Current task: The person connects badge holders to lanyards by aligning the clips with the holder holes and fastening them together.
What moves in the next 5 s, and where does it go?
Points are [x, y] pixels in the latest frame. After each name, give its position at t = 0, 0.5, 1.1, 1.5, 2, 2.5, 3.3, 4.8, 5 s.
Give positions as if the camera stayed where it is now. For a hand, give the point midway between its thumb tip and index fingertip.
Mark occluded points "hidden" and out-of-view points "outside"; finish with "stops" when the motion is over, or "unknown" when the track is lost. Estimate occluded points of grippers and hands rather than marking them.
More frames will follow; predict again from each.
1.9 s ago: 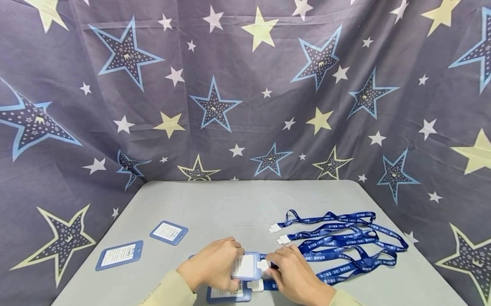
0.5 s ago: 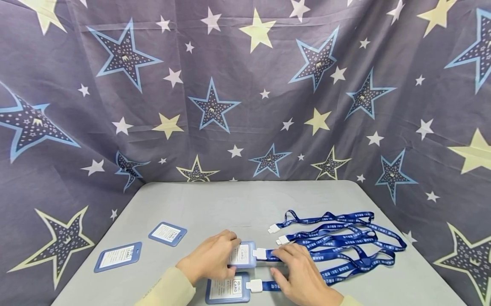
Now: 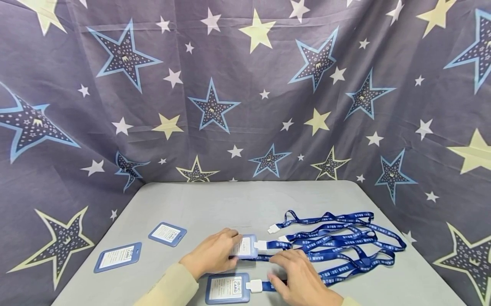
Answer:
blue badge holder: [242, 247] [245, 240] [248, 240] [250, 240] [253, 244] [248, 244] stops
blue lanyard with white clip: [324, 244] [325, 243] [326, 242] [326, 242] [327, 242] [336, 243] stops
left hand: [234, 247] [237, 239] [240, 240] [242, 241] [245, 236] [243, 234] [238, 239] [225, 246] [223, 247]
right hand: [263, 267] [263, 269] [264, 269] [263, 269] [264, 269] [266, 264] [273, 255] [287, 227] [287, 225]

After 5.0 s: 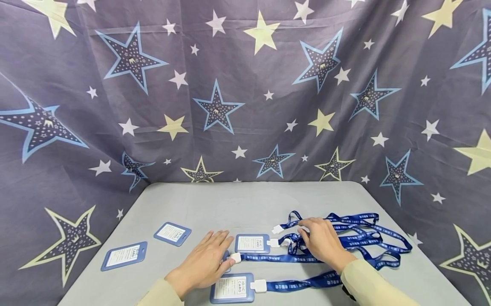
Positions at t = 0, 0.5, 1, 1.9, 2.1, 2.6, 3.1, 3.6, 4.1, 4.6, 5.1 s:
blue lanyard with white clip: [345, 228] [345, 228] [345, 228] [345, 228] [345, 228] [346, 228] [348, 228] [350, 229] [352, 235] stops
right hand: [291, 225] [290, 226] [288, 227] [285, 237] [287, 236] [289, 232] [291, 230] [289, 231] [285, 240] [283, 246] [282, 252]

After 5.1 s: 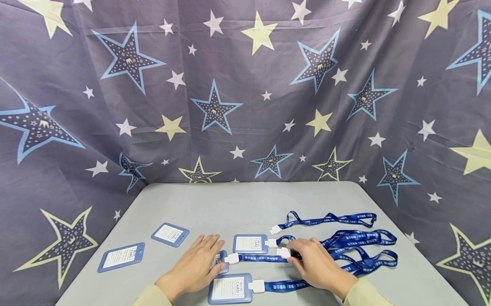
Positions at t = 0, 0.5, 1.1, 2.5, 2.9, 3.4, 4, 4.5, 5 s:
left hand: [218, 251] [216, 251] [206, 245] [179, 234] [174, 232] [170, 233] [169, 236] [171, 237] [164, 240]
right hand: [280, 252] [277, 257] [276, 258] [276, 262] stops

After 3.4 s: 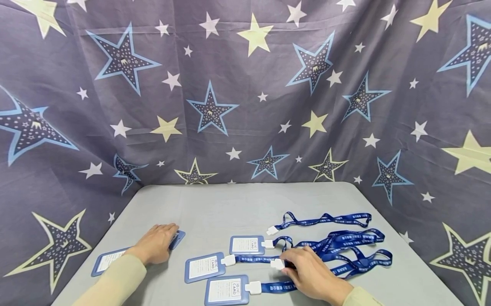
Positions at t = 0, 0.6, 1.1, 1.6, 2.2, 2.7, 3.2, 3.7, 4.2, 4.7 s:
blue badge holder: [169, 237] [170, 240] [168, 242] [167, 242] [168, 245] [175, 245] [188, 246] [198, 250] [206, 253] [214, 257]
left hand: [166, 235] [165, 239] [167, 239] [160, 242] [159, 248] [167, 249] [182, 247] [191, 249] [201, 253] [209, 258]

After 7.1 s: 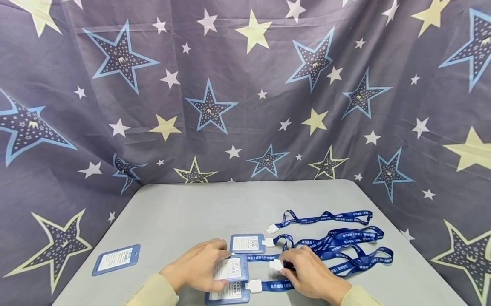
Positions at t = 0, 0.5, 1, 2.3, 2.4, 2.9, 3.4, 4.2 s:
blue badge holder: [230, 269] [234, 271] [236, 272] [240, 272] stops
left hand: [222, 269] [227, 270] [230, 271] [233, 271] [233, 271] [234, 272] stops
right hand: [272, 264] [271, 266] [270, 268] [267, 270] stops

